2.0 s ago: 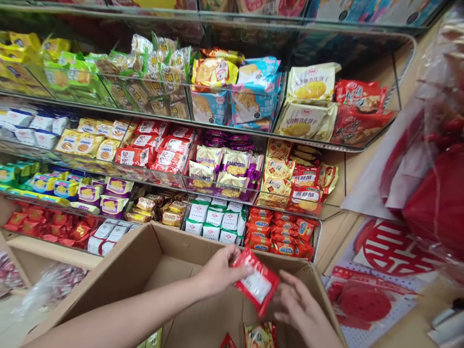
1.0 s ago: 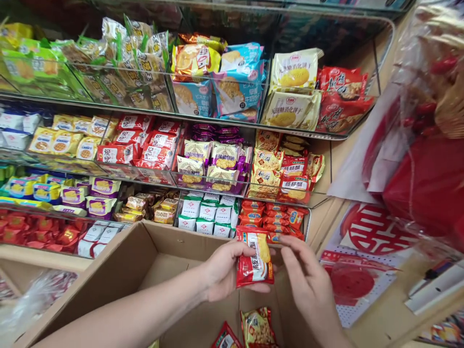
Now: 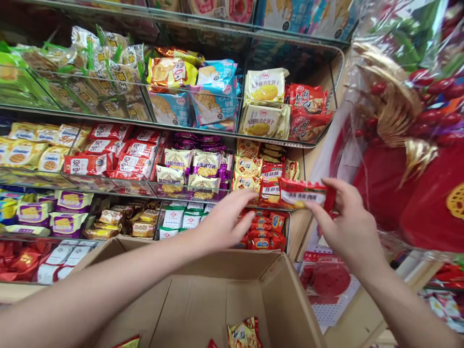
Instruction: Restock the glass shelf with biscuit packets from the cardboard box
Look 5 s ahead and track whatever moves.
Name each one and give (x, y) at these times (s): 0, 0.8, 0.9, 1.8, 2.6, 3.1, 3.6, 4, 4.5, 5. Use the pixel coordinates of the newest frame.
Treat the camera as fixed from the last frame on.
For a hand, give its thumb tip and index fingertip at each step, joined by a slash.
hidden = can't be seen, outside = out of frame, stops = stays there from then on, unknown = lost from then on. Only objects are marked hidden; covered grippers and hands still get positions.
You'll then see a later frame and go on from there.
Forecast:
red walnut biscuit packet: (212, 345) hidden hidden hidden hidden hidden (206, 341) (233, 272) (239, 264) (242, 269)
left hand: (255, 216)/(261, 196) (274, 178)/(274, 157) (274, 182)/(274, 161) (275, 183)/(270, 161) outside outside outside/(212, 343) (228, 252)/(236, 267) (228, 240)/(243, 260) (234, 246)/(249, 270)
right hand: (305, 205)/(315, 181) (282, 168)/(284, 165) (281, 169)/(284, 163) (282, 181)/(279, 176) (244, 340)/(238, 332) unknown

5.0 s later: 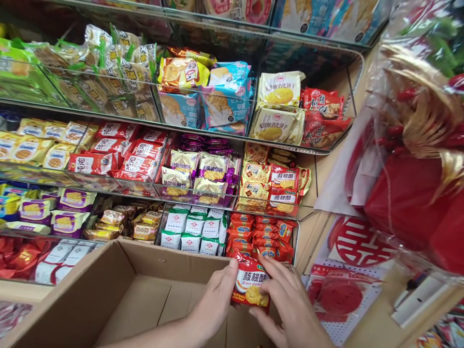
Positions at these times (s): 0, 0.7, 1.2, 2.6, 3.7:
red walnut biscuit packet: (251, 284) (286, 185) (285, 186) (289, 182) (289, 182)
yellow biscuit packet: hidden hidden hidden outside (253, 282)
left hand: (242, 257)/(257, 284) (251, 296)/(258, 286) (241, 341)/(249, 339) outside (236, 251)/(255, 270)
right hand: (261, 302)/(261, 296) (291, 197)/(297, 194) (291, 197)/(294, 196) (290, 285)/(281, 276) (270, 294)/(263, 280)

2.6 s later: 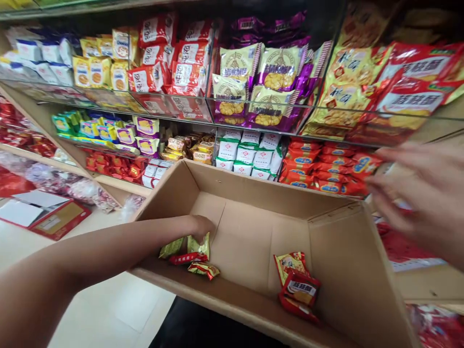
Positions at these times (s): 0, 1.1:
yellow biscuit packet: (199, 246) (321, 194)
left hand: (212, 250)/(209, 238) (302, 162)/(321, 185)
right hand: (364, 205)/(353, 196) (342, 206)/(337, 192)

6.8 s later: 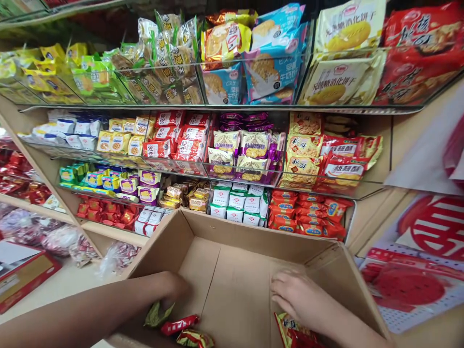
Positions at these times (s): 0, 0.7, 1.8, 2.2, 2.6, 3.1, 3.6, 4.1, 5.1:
yellow biscuit packet: (159, 312) (287, 235) (304, 225) (314, 221) (381, 176) (341, 127) (338, 122) (328, 124) hidden
left hand: (188, 321)/(190, 301) (272, 212)/(275, 221) (304, 229)/(273, 186) (311, 239)/(298, 213) (294, 227)/(286, 211) (342, 168)/(339, 139) (337, 162)/(328, 138) (335, 163)/(326, 142) (336, 163)/(321, 148)
right hand: (278, 296)/(278, 304) (300, 217)/(287, 227) (312, 240)/(310, 219) (319, 234)/(324, 211) (372, 204)/(426, 200) (346, 135)/(341, 133) (354, 133)/(353, 134) (339, 134)/(337, 126) (318, 124)/(324, 129)

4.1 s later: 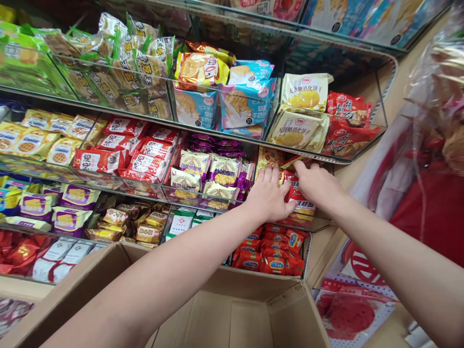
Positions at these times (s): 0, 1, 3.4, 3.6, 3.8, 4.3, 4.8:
yellow biscuit packet: (291, 162) hidden (303, 165) stops
left hand: (298, 201)/(290, 179) (300, 201)/(286, 184) outside outside outside (215, 346)/(218, 327) (266, 337)/(261, 313)
right hand: (300, 174)/(298, 165) (284, 161)/(288, 165) unknown

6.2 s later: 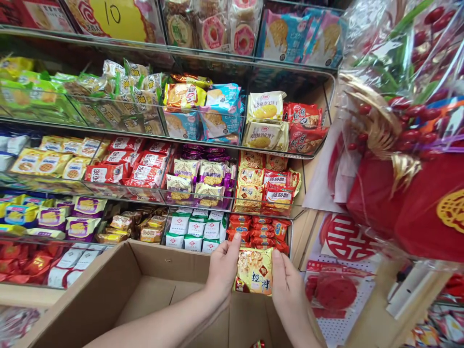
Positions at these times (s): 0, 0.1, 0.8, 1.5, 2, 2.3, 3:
yellow biscuit packet: (254, 271) (256, 267) (262, 247) (278, 170) (276, 171) (274, 168) (274, 167)
left hand: (240, 237)/(240, 251) (239, 231)/(243, 244) (266, 254)/(267, 242) (275, 182)/(273, 176) (267, 180)/(263, 176) (279, 175)/(274, 162) (275, 173)/(268, 170)
right hand: (274, 254)/(268, 268) (277, 249)/(270, 264) (283, 235)/(281, 232) (282, 182)/(286, 176) (288, 180)/(286, 177) (283, 167)/(284, 169) (278, 177)/(276, 177)

